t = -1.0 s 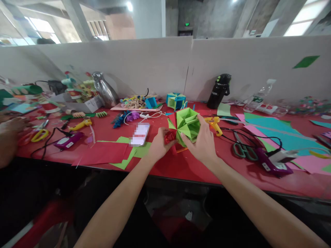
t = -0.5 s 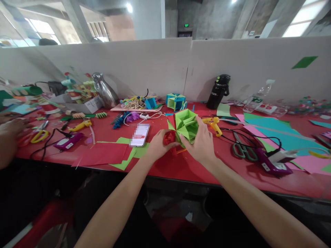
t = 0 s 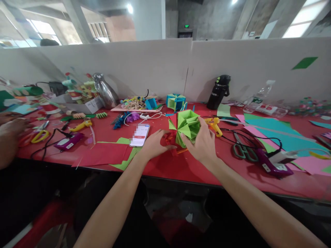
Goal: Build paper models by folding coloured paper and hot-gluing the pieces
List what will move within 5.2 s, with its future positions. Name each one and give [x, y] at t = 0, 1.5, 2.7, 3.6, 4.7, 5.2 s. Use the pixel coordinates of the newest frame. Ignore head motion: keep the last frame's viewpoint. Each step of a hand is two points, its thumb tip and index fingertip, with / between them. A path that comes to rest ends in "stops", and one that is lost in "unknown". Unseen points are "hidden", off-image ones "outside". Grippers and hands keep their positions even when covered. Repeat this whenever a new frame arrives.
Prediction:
green and red folded paper wheel: [187, 127] [185, 129] [188, 130] [187, 129] [196, 110] [209, 89]
red and orange stick stand: [175, 145] [174, 144] [181, 144] [181, 144] [181, 138] [181, 138]
left hand: [176, 147]/[170, 134] [174, 141]/[172, 136] [175, 142]/[173, 133] [175, 142]/[171, 130] [177, 145]/[169, 126] [166, 150]/[163, 133]
right hand: [184, 134]/[198, 117] [181, 137]/[194, 121] [200, 130]/[196, 128] [199, 130]/[196, 128] [214, 115]/[213, 111] [215, 91]/[218, 91]

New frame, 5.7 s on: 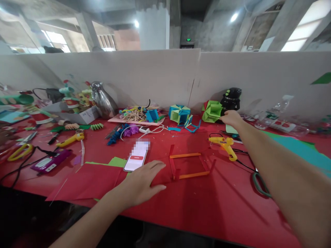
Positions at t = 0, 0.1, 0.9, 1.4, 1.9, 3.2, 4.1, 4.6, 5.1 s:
red and orange stick stand: [190, 165] [190, 165] [190, 165] [190, 165] [190, 165] [172, 177] [178, 172] [185, 151] [186, 143]
large red paper sheet: hidden hidden hidden hidden hidden [177, 124] [179, 107] [201, 81] [195, 170]
left hand: [163, 186]/[166, 165] [163, 185]/[166, 171] [156, 167]/[159, 154] [145, 170]/[144, 151] [178, 181]/[172, 175] [154, 190]/[148, 195] [159, 183]/[154, 190] [171, 156]/[168, 160] unknown
right hand: [217, 110]/[220, 108] [218, 114]/[220, 114] [196, 132]/[199, 138] [227, 180]/[220, 174] [218, 201]/[211, 191] [183, 127]/[183, 126] [185, 102]/[186, 103] [219, 128]/[222, 118] [241, 209]/[243, 206]

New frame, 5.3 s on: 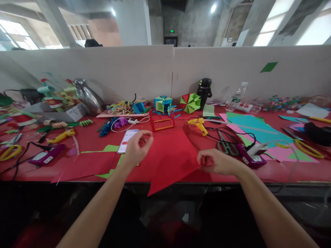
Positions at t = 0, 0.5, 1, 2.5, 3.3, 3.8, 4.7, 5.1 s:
large red paper sheet: [171, 158] [176, 152] [177, 152] [171, 147] [175, 151] stops
left hand: [153, 139]/[152, 135] [172, 172]/[173, 172] [173, 171]/[174, 172] [152, 154]/[153, 155] [152, 162]/[151, 165] [181, 182]/[187, 168] [192, 187]/[188, 163] [183, 188]/[179, 163]
right hand: [199, 167]/[202, 165] [193, 180]/[187, 170] [195, 171]/[194, 172] [193, 162]/[191, 163] [200, 160]/[203, 162] [200, 161]/[203, 162] [193, 175]/[187, 162] [193, 177]/[187, 161]

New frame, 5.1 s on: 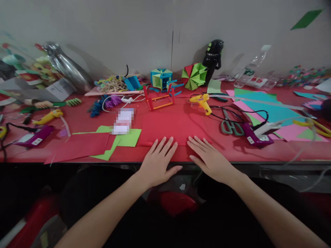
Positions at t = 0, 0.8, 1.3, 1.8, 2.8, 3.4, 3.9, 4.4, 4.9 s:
large red paper sheet: [173, 130] [173, 130] [173, 129] [174, 131] [174, 128] [174, 128] [174, 129] [174, 129] [184, 131]
left hand: [181, 168]/[177, 144] [178, 164]/[174, 145] [184, 146]/[193, 139] [197, 141]/[199, 137] [188, 135]/[190, 136] [190, 137]/[191, 139] [189, 135]/[191, 139] [188, 137]/[189, 138] [176, 131]/[180, 129]
right hand: [192, 157]/[186, 142] [208, 147]/[204, 139] [206, 146]/[205, 146] [205, 139]/[203, 138] [196, 136]/[193, 134] [195, 136]/[192, 134] [194, 136]/[193, 135] [192, 134]/[193, 135] [219, 116]/[220, 118]

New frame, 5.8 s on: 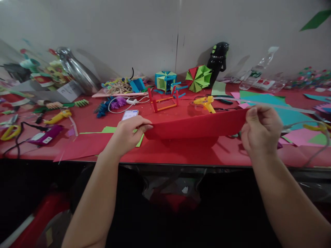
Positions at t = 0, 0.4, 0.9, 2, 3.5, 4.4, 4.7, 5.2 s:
large red paper sheet: [191, 131] [193, 128] [181, 149] [180, 152] [180, 148] [176, 129] stops
left hand: [151, 126]/[152, 125] [138, 117]/[136, 116] [146, 126]/[146, 128] [161, 136]/[165, 133] [162, 124]/[165, 123] [156, 145]/[166, 143] [163, 143]/[163, 143] [167, 142]/[167, 142]
right hand: [247, 109]/[251, 112] [271, 103]/[274, 108] [207, 124]/[209, 120] [187, 134]/[178, 124] [199, 125]/[200, 124] [196, 140]/[192, 139] [192, 143]/[188, 140] [187, 141]/[183, 141]

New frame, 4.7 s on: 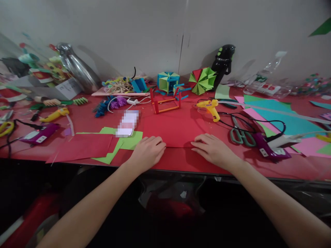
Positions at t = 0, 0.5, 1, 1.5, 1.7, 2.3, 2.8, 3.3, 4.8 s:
left hand: [164, 148]/[164, 148] [168, 147]/[169, 147] [165, 144]/[170, 146] [171, 148]/[176, 145] [165, 148]/[173, 144] [168, 159]/[167, 143] [143, 149]/[157, 146] [145, 143]/[156, 141] [146, 140]/[154, 140]
right hand: [195, 149]/[190, 145] [190, 147]/[185, 147] [189, 144]/[188, 145] [191, 148]/[182, 144] [193, 151]/[185, 145] [207, 158]/[200, 143] [210, 148]/[203, 147] [208, 142]/[204, 143] [209, 141]/[204, 140]

